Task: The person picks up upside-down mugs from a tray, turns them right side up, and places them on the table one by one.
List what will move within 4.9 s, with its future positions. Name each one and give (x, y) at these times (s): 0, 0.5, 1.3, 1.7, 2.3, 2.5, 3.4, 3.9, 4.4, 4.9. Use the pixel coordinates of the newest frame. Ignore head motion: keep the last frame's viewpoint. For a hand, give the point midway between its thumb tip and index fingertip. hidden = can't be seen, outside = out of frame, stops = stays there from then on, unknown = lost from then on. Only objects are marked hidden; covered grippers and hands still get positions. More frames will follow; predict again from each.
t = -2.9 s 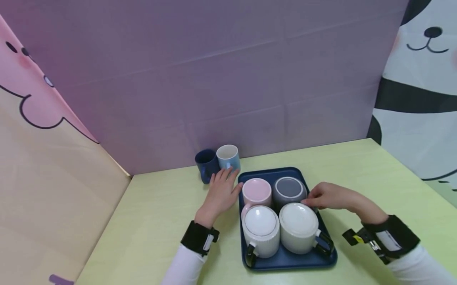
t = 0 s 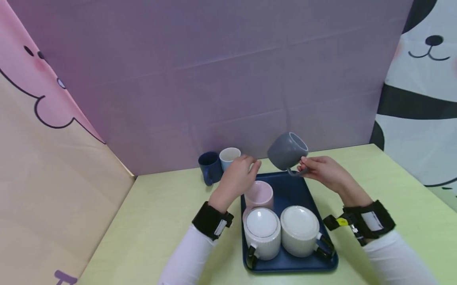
gray mug with white interior: (288, 152) (285, 145) (283, 133) (282, 132) (277, 133) (277, 133) (275, 134) (276, 135) (269, 127) (262, 128)
left hand: (260, 164) (265, 161) (272, 159) (277, 159) (275, 158) (276, 155) (269, 147) (269, 146) (265, 140) (261, 140)
right hand: (299, 163) (297, 156) (299, 147) (297, 145) (289, 149) (288, 150) (283, 151) (281, 152) (290, 147) (304, 146)

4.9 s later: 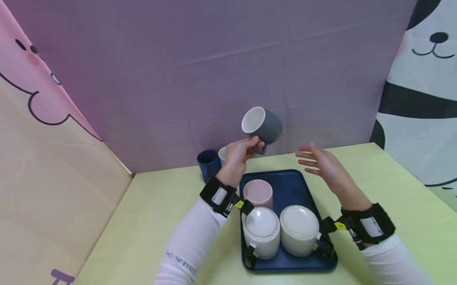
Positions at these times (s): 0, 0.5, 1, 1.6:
gray mug with white interior: (262, 127) (255, 131) (251, 137) (253, 141)
left hand: (260, 138) (254, 143) (251, 148) (253, 152)
right hand: (305, 146) (318, 151) (323, 165) (334, 173)

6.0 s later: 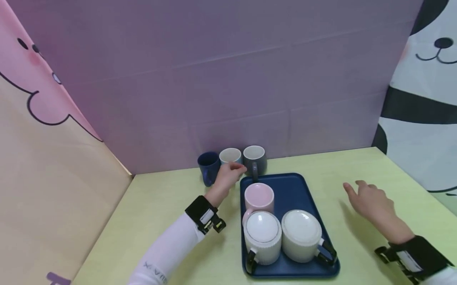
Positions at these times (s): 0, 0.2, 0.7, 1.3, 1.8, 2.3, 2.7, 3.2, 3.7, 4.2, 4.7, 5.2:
pink mug: (259, 198) (259, 198) (259, 198) (259, 198) (259, 198) (259, 198) (260, 199) (259, 198) (258, 198) (256, 196) (258, 191) (257, 181)
left hand: (246, 168) (246, 172) (244, 181) (246, 199) (248, 208) (252, 212) (253, 212) (252, 212) (250, 213) (248, 209) (250, 201) (249, 189)
right hand: (353, 184) (349, 183) (342, 182) (331, 183) (323, 181) (316, 179) (311, 178) (305, 177) (300, 175) (297, 175) (294, 172) (291, 173)

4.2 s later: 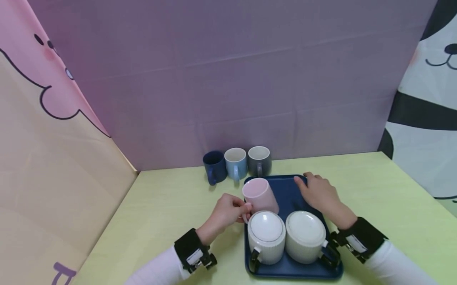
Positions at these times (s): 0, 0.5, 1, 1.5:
pink mug: (260, 196) (262, 191) (262, 181) hidden
left hand: (252, 208) (254, 200) (254, 189) unknown

